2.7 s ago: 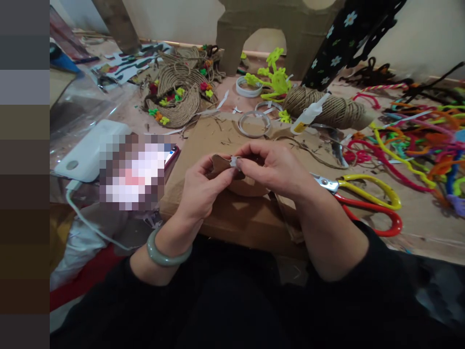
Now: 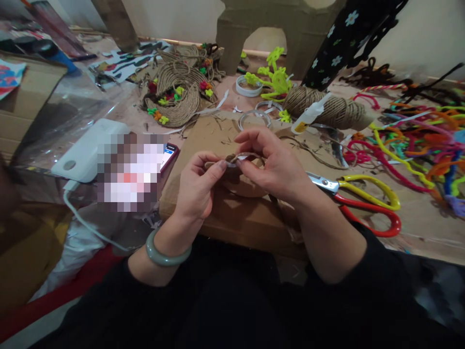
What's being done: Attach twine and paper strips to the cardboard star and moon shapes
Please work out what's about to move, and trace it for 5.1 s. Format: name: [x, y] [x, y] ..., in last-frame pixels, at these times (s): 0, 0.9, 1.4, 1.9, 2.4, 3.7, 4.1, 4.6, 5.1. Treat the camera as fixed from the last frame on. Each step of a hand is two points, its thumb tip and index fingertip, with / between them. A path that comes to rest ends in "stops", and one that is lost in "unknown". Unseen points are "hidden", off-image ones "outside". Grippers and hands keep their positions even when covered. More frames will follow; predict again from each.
small cardboard star: [227, 167] [221, 168] [220, 168] [221, 168] [222, 171] [223, 175] [223, 175] [223, 175] [219, 171]
short white paper strip: [238, 160] [237, 153] [227, 150] [238, 146] [225, 156] [223, 159] [225, 161] [222, 163] [221, 163]
left hand: [229, 162]/[216, 160] [226, 157]/[214, 157] [220, 154]/[210, 155] [226, 159]/[215, 157] [236, 165]/[227, 162] [232, 161]/[226, 168] [226, 159]/[227, 169] [227, 161]/[223, 167] [224, 162]/[216, 160]
right hand: [237, 163]/[230, 143] [248, 143]/[249, 149] [252, 141]/[250, 137] [233, 151]/[231, 156] [231, 163]/[235, 166] [232, 164]/[234, 169] [233, 166]/[235, 170] [226, 166]/[229, 169] [223, 170]/[226, 170]

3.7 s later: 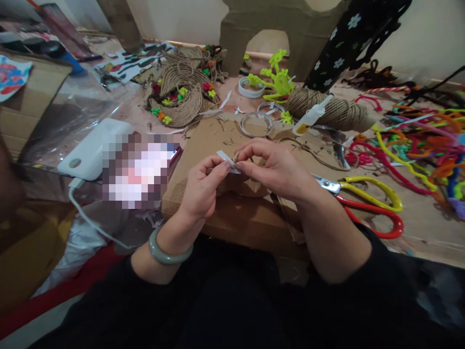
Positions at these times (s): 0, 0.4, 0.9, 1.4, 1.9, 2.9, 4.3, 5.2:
small cardboard star: [225, 174] [225, 175] [226, 174] [222, 170] [224, 168] [225, 169] [228, 170] [221, 165]
left hand: [235, 160]/[228, 168] [229, 159]/[230, 169] [230, 160]/[225, 166] [227, 161]/[219, 160] [227, 160]/[221, 163] [234, 161]/[226, 163] [234, 163]/[227, 163] [228, 159]/[222, 157]
right hand: [234, 164]/[236, 169] [236, 165]/[238, 170] [229, 165]/[232, 169] [226, 169]/[228, 169] [233, 164]/[236, 167] [230, 164]/[235, 167] [235, 164]/[234, 169] [231, 162]/[229, 159]

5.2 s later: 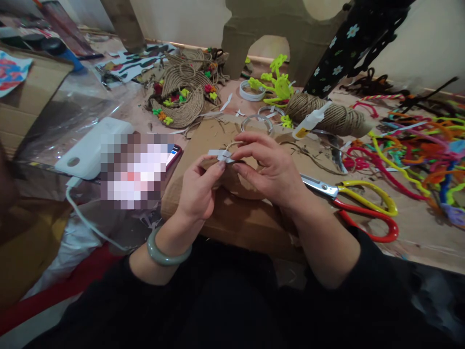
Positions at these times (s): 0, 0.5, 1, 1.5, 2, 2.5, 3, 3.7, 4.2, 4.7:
small cardboard star: [222, 167] [222, 166] [227, 170] [227, 154] [219, 159] [227, 167] [227, 169] [216, 164] stops
short white paper strip: [221, 155] [228, 158] [234, 163] [244, 150] [235, 163] [240, 176] [240, 174] [233, 174] [232, 172] [232, 168]
left hand: [230, 161]/[223, 159] [236, 166]/[227, 162] [245, 171]/[238, 169] [228, 163]/[217, 148] [236, 162]/[228, 157] [242, 173]/[240, 162] [241, 175]/[242, 167] [232, 163]/[231, 166] [231, 162]/[230, 165] [228, 158]/[228, 160]
right hand: [232, 165]/[230, 162] [239, 159]/[230, 155] [239, 159]/[232, 157] [245, 149]/[243, 149] [238, 158]/[239, 161] [242, 172]/[244, 176] [241, 174]/[241, 164] [234, 170]/[235, 169] [230, 172]/[236, 173] [228, 174]/[233, 170]

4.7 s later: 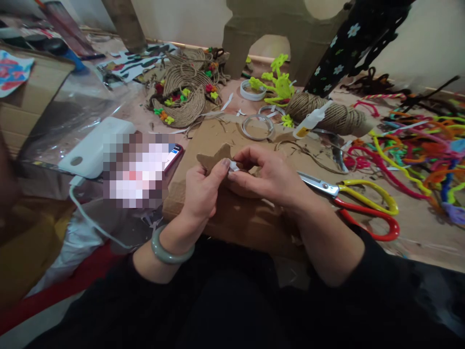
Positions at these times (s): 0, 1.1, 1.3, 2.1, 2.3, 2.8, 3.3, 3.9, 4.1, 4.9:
small cardboard star: [215, 160] [220, 161] [221, 161] [225, 164] [224, 166] [225, 166] [228, 166] [220, 162] [218, 161] [225, 164]
left hand: [230, 157]/[229, 158] [237, 164]/[234, 159] [240, 168]/[235, 162] [241, 172]/[239, 162] [242, 173]/[238, 161] [243, 173]/[238, 162] [246, 173]/[243, 159] [235, 163]/[227, 157] [235, 162]/[226, 154] [233, 168]/[235, 155]
right hand: [229, 172]/[234, 169] [235, 166]/[239, 168] [237, 165]/[240, 167] [240, 163]/[242, 170] [241, 164]/[242, 170] [239, 162]/[241, 172] [242, 164]/[238, 165] [248, 151]/[244, 156] [239, 160]/[239, 166] [237, 162]/[237, 165]

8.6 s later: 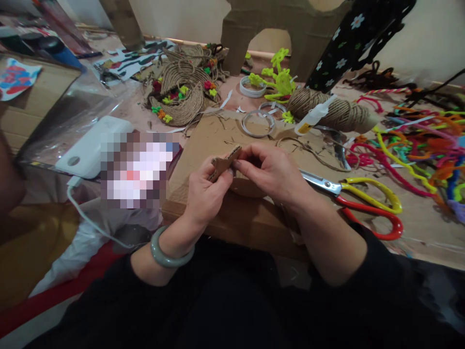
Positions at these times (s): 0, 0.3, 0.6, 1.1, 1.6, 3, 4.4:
left hand: [233, 168]/[236, 159] [234, 166]/[238, 156] [232, 165]/[237, 158] [238, 168]/[242, 151] [236, 166]/[239, 154] stops

